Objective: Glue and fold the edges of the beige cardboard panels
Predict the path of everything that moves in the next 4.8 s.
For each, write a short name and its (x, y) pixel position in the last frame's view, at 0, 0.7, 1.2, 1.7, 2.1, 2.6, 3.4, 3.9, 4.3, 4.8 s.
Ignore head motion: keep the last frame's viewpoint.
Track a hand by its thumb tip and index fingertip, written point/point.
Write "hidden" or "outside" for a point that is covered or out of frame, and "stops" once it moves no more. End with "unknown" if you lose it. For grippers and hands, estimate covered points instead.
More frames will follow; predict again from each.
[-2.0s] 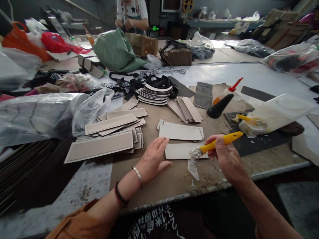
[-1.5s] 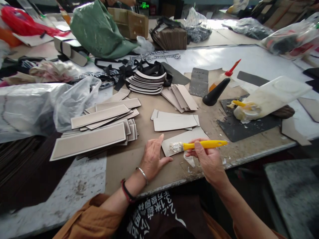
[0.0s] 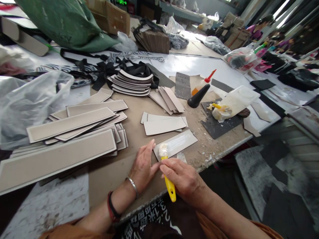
yellow-handled glue brush: (167, 173) (192, 159) (208, 152) (201, 149) (194, 156) (184, 169) (216, 146) (184, 103) (188, 104) (202, 149)
off-white backing panel: (175, 145) (176, 146) (175, 147) (174, 147) (175, 146) (176, 146) (176, 148) (178, 148) (176, 149) (172, 158)
beige cardboard panel: hidden hidden hidden hidden hidden hidden hidden (173, 95) (172, 98) (179, 149)
right hand: (165, 173)/(160, 168) (191, 159)/(188, 155) (205, 152)/(202, 148) (198, 151)/(193, 145) (190, 160)/(183, 152) (180, 170)/(174, 165) (208, 142)/(203, 142) (176, 105)/(181, 109) (179, 109)/(183, 107) (194, 156)/(189, 145)

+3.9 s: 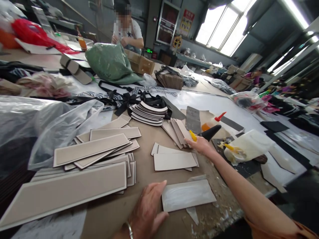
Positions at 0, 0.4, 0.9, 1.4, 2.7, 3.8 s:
yellow-handled glue brush: (195, 139) (199, 141) (216, 203) (206, 201) (202, 203) (201, 204)
off-white backing panel: (188, 195) (187, 197) (182, 208) hidden hidden hidden
beige cardboard panel: (184, 129) (183, 132) (189, 196) (185, 201) stops
left hand: (158, 211)/(166, 183) (161, 211)/(166, 181) (160, 212)/(163, 174) (160, 212)/(163, 176) (161, 210)/(167, 198) (166, 216)/(172, 204)
right hand: (186, 140)/(192, 145) (190, 144)/(194, 143) (207, 210)/(200, 192) (202, 210)/(195, 192) (203, 209)/(195, 196) (201, 210)/(196, 197)

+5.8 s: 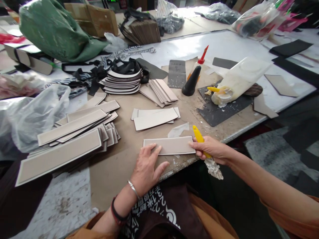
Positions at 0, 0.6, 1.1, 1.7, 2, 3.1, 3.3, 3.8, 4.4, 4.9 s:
yellow-handled glue brush: (205, 150) (202, 131) (200, 130) (187, 126) (186, 126) (184, 114) (177, 112) (177, 123) (174, 133) (174, 141)
beige cardboard panel: (169, 146) (164, 150) (165, 156) (167, 153) (167, 153) (169, 139) (166, 139) (160, 129) (157, 129) (154, 128)
left hand: (166, 163)/(161, 148) (174, 155)/(172, 157) (176, 162)/(176, 156) (175, 143)/(173, 142) (173, 143)/(173, 143) (176, 171)/(176, 167) (168, 167)/(172, 163) (143, 155)/(147, 152) (120, 147)/(127, 148) (105, 144)/(113, 152)
right hand: (186, 144)/(195, 148) (186, 139)/(191, 141) (181, 134)/(185, 141) (171, 127)/(176, 136) (169, 127)/(172, 134) (168, 113)/(175, 121) (162, 111)/(168, 119) (165, 110)/(173, 119) (157, 123)/(170, 126) (154, 131)/(168, 128)

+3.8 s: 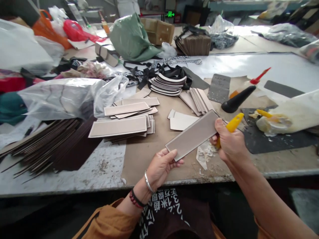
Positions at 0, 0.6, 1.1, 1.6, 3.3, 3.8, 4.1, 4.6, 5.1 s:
yellow-handled glue brush: (224, 134) (222, 142) (221, 149) (219, 151) (248, 131) (256, 143) (257, 138) (218, 142) (221, 139)
beige cardboard panel: (194, 135) (189, 134) (186, 133) (185, 133) (119, 110) stops
off-white backing panel: (182, 122) (182, 122) (182, 122) (182, 122) (182, 122) (182, 122) (193, 124) (198, 133) (195, 134)
thin stack of off-white panels: (172, 114) (172, 114) (172, 114) (172, 114) (172, 114) (172, 114) (172, 114) (201, 120) (198, 124)
left hand: (181, 151)/(181, 151) (164, 137)/(167, 140) (159, 130)/(158, 138) (162, 133)/(161, 135) unknown
right hand: (215, 119)/(219, 130) (207, 128)/(216, 135) (205, 134)/(213, 136) (207, 134)/(211, 138) (274, 111)/(238, 120) (275, 126)/(256, 132) (268, 129)/(256, 132) (212, 143)/(207, 135) (218, 142)/(213, 135)

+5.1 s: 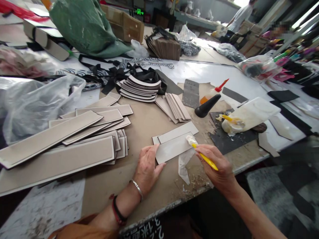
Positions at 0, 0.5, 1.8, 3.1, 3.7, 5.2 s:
yellow-handled glue brush: (201, 153) (221, 165) (205, 183) (199, 174) (203, 177) (187, 103)
off-white backing panel: (175, 148) (181, 157) (181, 159) (181, 159) (181, 159) hidden
left hand: (163, 162)/(161, 145) (168, 172)/(167, 154) (163, 175)/(164, 159) stops
right hand: (198, 155)/(193, 150) (212, 163)/(210, 159) (197, 178)/(192, 173) (196, 174)/(192, 170) (195, 176)/(192, 170) (177, 105)/(183, 110)

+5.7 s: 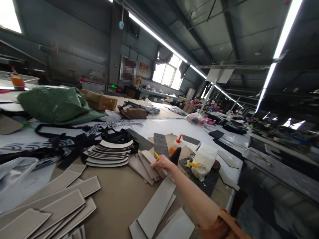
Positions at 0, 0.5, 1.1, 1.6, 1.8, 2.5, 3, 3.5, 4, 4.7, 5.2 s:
yellow-handled glue brush: (158, 157) (160, 163) outside outside outside outside outside (197, 235) (201, 234) (198, 236) (195, 236)
beige cardboard panel: (154, 163) (148, 165) outside outside outside outside outside outside outside outside outside
right hand: (152, 163)/(155, 163) (152, 175)/(155, 172) outside outside outside outside outside outside/(179, 222) outside/(184, 219) outside/(182, 221) outside/(182, 220)

